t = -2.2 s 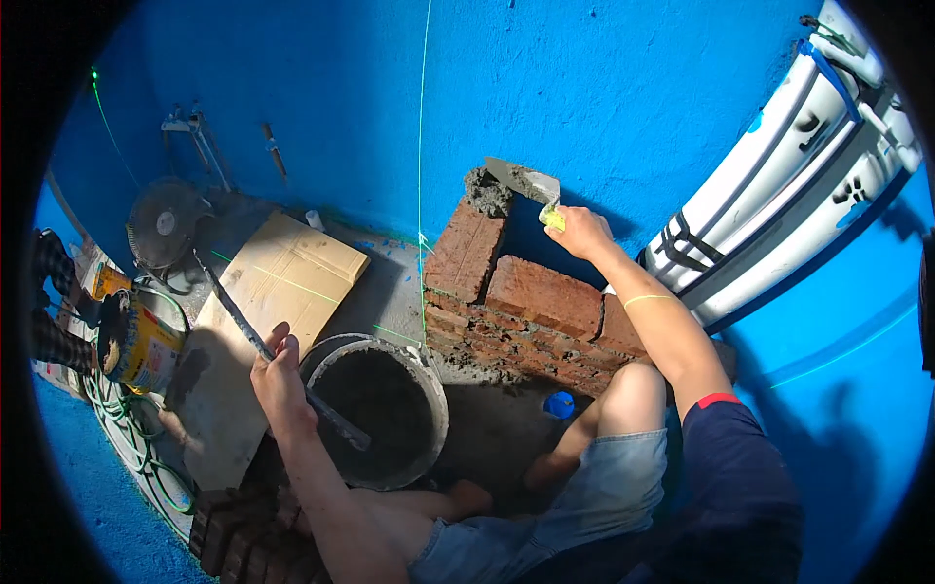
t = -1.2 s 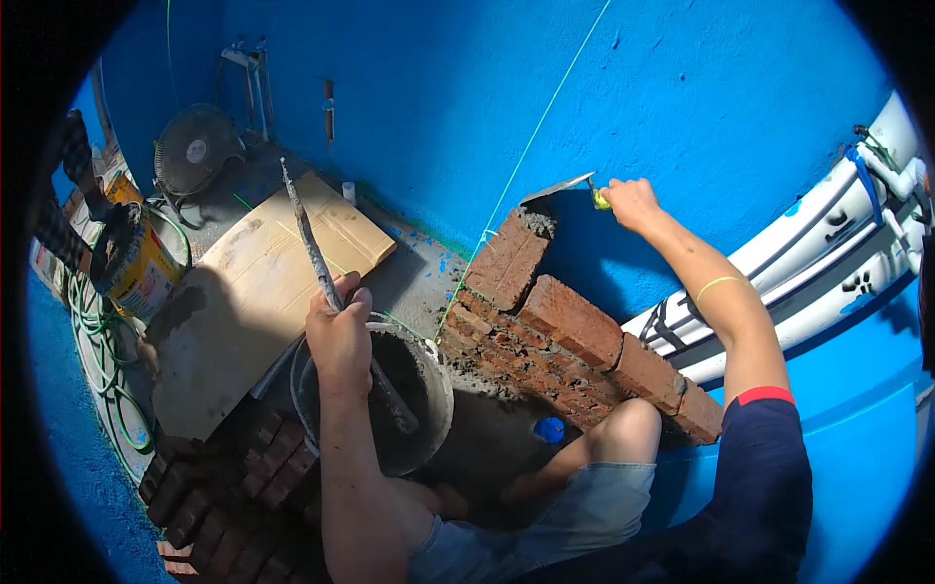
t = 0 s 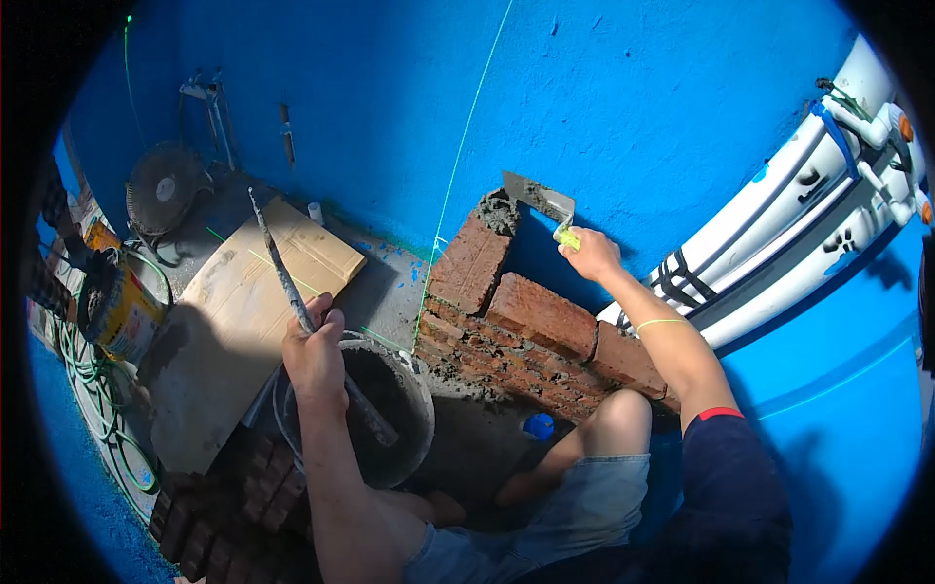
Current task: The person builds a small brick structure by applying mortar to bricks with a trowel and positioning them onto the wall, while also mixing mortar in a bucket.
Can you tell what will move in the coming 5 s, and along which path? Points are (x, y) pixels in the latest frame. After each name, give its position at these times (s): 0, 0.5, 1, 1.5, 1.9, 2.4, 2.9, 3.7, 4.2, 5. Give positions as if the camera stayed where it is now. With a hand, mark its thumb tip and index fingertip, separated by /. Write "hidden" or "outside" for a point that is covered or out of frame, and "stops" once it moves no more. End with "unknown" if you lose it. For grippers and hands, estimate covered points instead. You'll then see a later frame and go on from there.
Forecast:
trowel with yellow-green handle: (552, 206) (563, 203) (558, 229) (376, 374) (379, 390) (366, 366) (374, 428) (388, 421) (557, 273) (463, 412)
long metal brick cleaver: (311, 324) (320, 322) (311, 325) (205, 362) (214, 362) (231, 349) (231, 356) (209, 379) (236, 360) (246, 355)
left hand: (337, 318)/(332, 301) (345, 314)/(338, 298) (338, 313)/(332, 296) (223, 343)/(217, 336) (230, 345)/(220, 332) (242, 335)/(235, 325) (238, 333)/(229, 320) (219, 351)/(213, 337) (252, 337)/(245, 325) (258, 352)/(257, 358)
right hand: (562, 250)/(568, 235) (574, 252)/(581, 230) (574, 279)/(578, 253) (428, 411)/(422, 404) (397, 432)/(390, 422) (393, 407)/(392, 406) (400, 438)/(407, 432) (441, 441)/(439, 433) (533, 339)/(532, 332) (492, 472)/(491, 442)

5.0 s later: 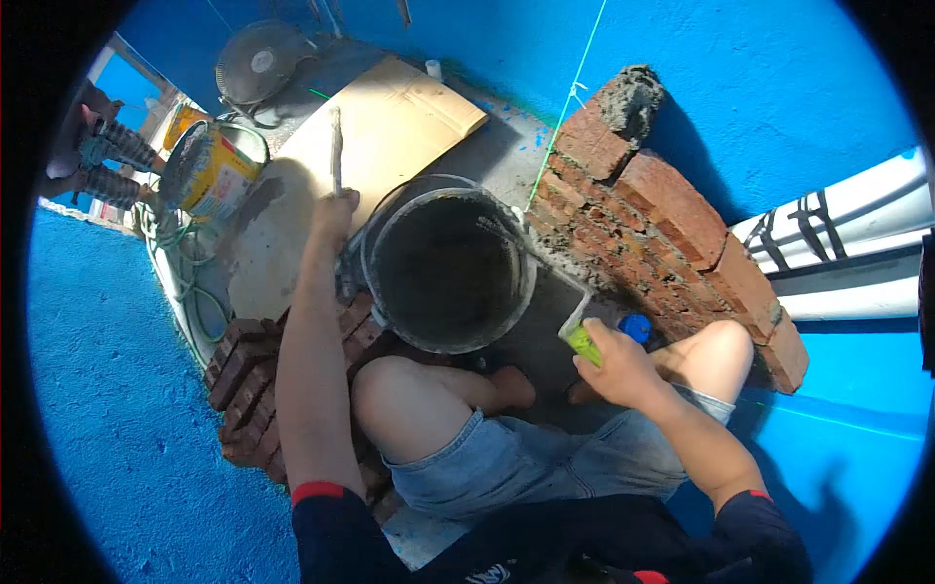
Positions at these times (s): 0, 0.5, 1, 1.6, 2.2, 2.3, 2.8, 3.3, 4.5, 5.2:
trowel with yellow-green handle: (567, 283) (546, 334) (539, 278) (522, 288) (495, 302) (483, 311) (491, 280) (506, 303) (520, 335) (695, 189)
long metal brick cleaver: (339, 197) (406, 213) (476, 245) (452, 241) (454, 240) (466, 236) (459, 241) (462, 244) (429, 239) (443, 230)
black mortar bucket: (447, 270) (490, 279) (527, 315) (526, 303) (538, 308) (549, 307) (539, 308) (537, 306) (522, 304) (523, 298)
left hand: (352, 194)/(351, 201) (429, 210)/(412, 226) (508, 250)/(498, 260) (487, 243)/(489, 245) (483, 235)/(484, 235) (487, 234)/(487, 235) (490, 235)/(488, 234) (488, 239)/(487, 240) (456, 228)/(459, 231) (467, 221)/(469, 227)
right hand: (579, 359)/(587, 325) (579, 380)/(581, 362) (550, 315)/(550, 305) (548, 349)/(543, 333) (493, 327)/(493, 321) (501, 347)/(499, 340) (510, 331)/(507, 322) (511, 338)/(510, 334) (536, 382)/(544, 384) (695, 256)/(708, 243)

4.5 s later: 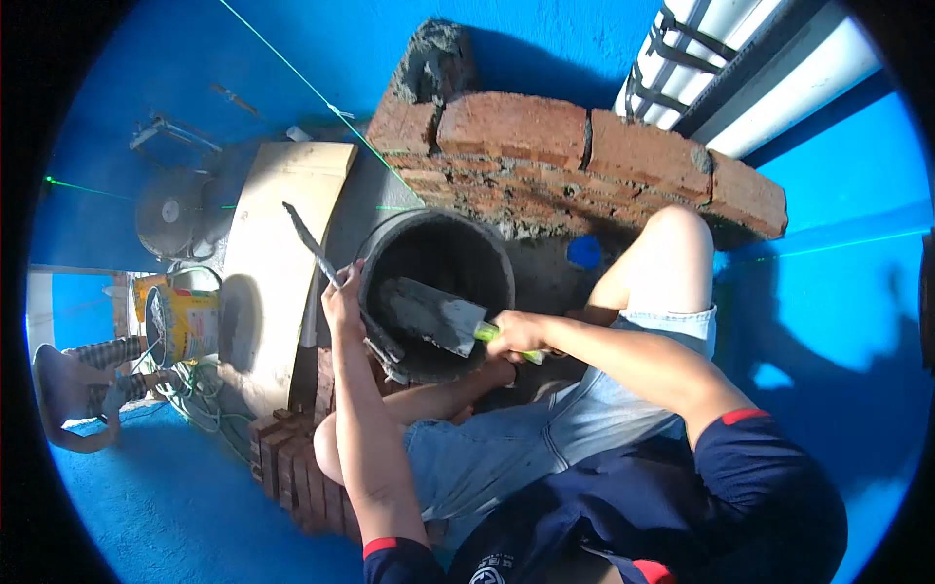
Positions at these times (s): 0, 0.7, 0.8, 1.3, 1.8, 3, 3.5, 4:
trowel with yellow-green handle: (454, 323) (523, 98) (525, 90) (461, 262) (465, 317) (653, 87) (474, 252) (473, 310)
long metal brick cleaver: (339, 285) (348, 270) (344, 282) (367, 267) (365, 264) (334, 280) (378, 263) (378, 249)
black mortar bucket: (437, 296) (439, 289) (433, 295) (449, 289) (452, 286) (430, 290) (459, 286) (461, 280)
left hand: (354, 264)/(360, 263) (361, 252)/(369, 255) (354, 261)/(362, 264) (382, 248)/(387, 250) (385, 245)/(388, 245) (353, 254)/(360, 257) (396, 246)/(395, 249) (399, 232)/(400, 235)
right hand: (490, 357)/(500, 355) (565, 161)/(572, 140) (557, 171)/(565, 149) (496, 291)/(496, 287) (487, 345)/(497, 342) (671, 173)/(682, 152) (501, 291)/(501, 284) (498, 333)/(508, 328)

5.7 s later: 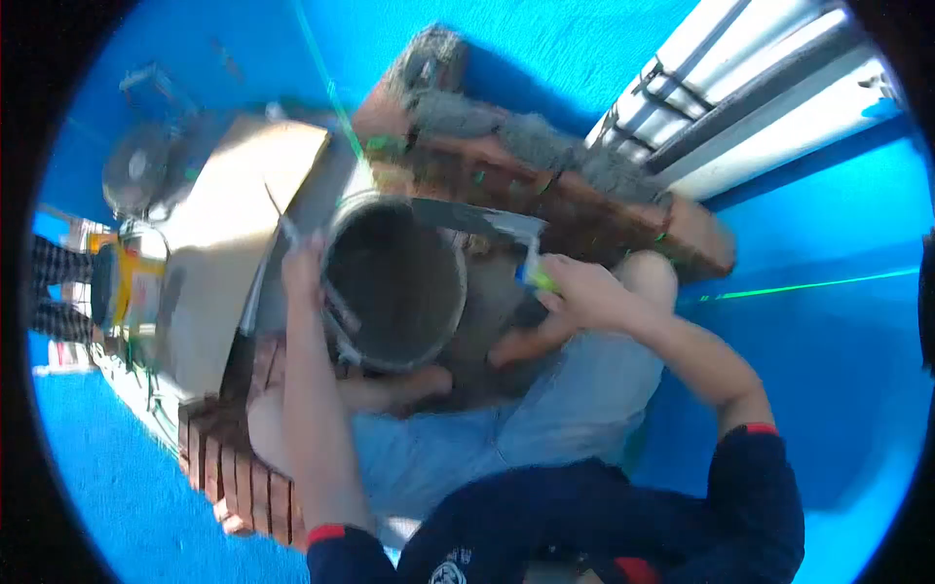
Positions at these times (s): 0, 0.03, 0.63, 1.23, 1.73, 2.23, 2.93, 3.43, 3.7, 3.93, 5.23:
trowel with yellow-green handle: (504, 231) (491, 246) (409, 299) (427, 262) (418, 315) (398, 327) (746, 226) (770, 234) (726, 201) (459, 291) (484, 296)
long metal brick cleaver: (304, 254) (310, 245) (312, 268) (328, 259) (312, 273) (308, 265) (286, 262) (292, 265) (299, 259) (308, 265) (268, 286)
black mortar bucket: (393, 282) (398, 281) (399, 287) (413, 285) (410, 298) (408, 294) (377, 290) (384, 287) (389, 288) (399, 290) (363, 293)
left hand: (316, 234)/(320, 239) (322, 231)/(326, 237) (328, 244)/(335, 247) (348, 242)/(351, 244) (338, 266)/(341, 267) (334, 256)/(335, 255) (296, 242)/(313, 242) (302, 245)/(317, 245) (312, 242)/(320, 242) (323, 246)/(329, 250) (293, 257)/(313, 255)
right hand: (544, 298)/(541, 265) (533, 301)/(531, 278) (432, 324)/(430, 319) (444, 301)/(443, 295) (438, 351)/(435, 354) (418, 356)/(424, 355) (738, 312)/(739, 290) (744, 296)/(759, 277) (709, 295)/(721, 269) (483, 325)/(495, 315) (531, 310)/(522, 333)

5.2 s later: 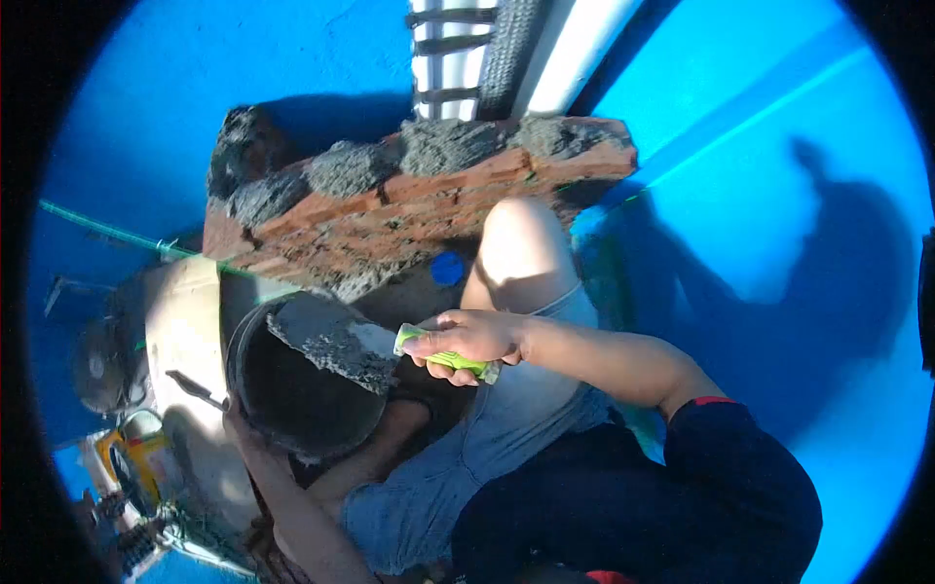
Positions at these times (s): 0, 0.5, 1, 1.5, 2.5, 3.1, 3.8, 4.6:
trowel with yellow-green handle: (373, 346) (643, 122) (509, 176) (332, 372) (312, 344) (306, 365) (336, 363) (351, 316)
long metal brick cleaver: (234, 412) (243, 389) (238, 391) (256, 380) (249, 376) (247, 380) (254, 370) (261, 370)
black mortar bucket: (310, 374) (325, 360) (322, 364) (339, 356) stops
left hand: (238, 378)/(254, 366) (240, 369)/(253, 359) (241, 365)/(247, 358) (260, 352)/(268, 353) (254, 351)/(263, 352) (252, 358)/(264, 347) (260, 347)/(268, 344) (272, 346)/(276, 350)
right hand: (420, 337)/(430, 358) (677, 175)/(682, 148) (570, 258)/(567, 223) (379, 392)/(361, 378) (367, 367)/(357, 359) (346, 381)/(346, 377) (376, 375)/(374, 374) (378, 345)/(384, 342)

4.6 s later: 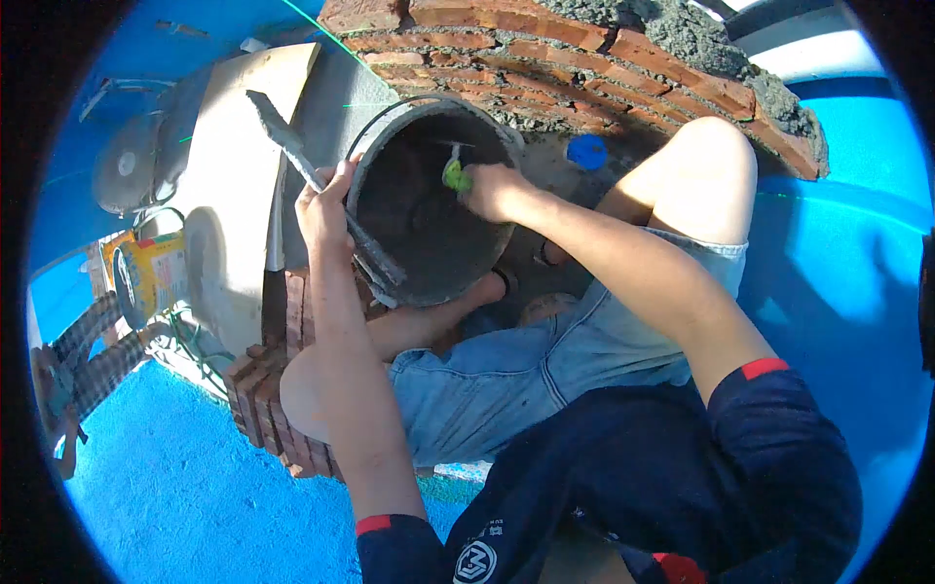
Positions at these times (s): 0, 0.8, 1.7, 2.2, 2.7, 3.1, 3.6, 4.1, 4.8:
trowel with yellow-green handle: (454, 158) (441, 237) (629, 156) (882, 217) (881, 216) (861, 213) (873, 216) (863, 150) (822, 183)
long metal brick cleaver: (323, 188) (332, 192) (258, 228) (227, 220) (205, 266) (225, 241) (216, 265) (237, 249) (236, 247)
black mortar bucket: (432, 201) (440, 205) (351, 206) stops
left hand: (348, 162)/(352, 168) (359, 163)/(363, 173) (271, 176)/(264, 179) (230, 195)/(233, 188) (186, 245)/(179, 223) (208, 208)/(212, 184) (201, 233)/(205, 209) (209, 223)/(214, 196) (215, 213)/(223, 183)
right hand: (476, 201)/(480, 200) (463, 227)/(460, 243) (722, 235)/(664, 252) (853, 310)/(847, 279) (852, 277)/(859, 264) (854, 250)/(853, 250) (856, 259)/(865, 260) (889, 149)/(879, 149) (855, 216)/(837, 194)

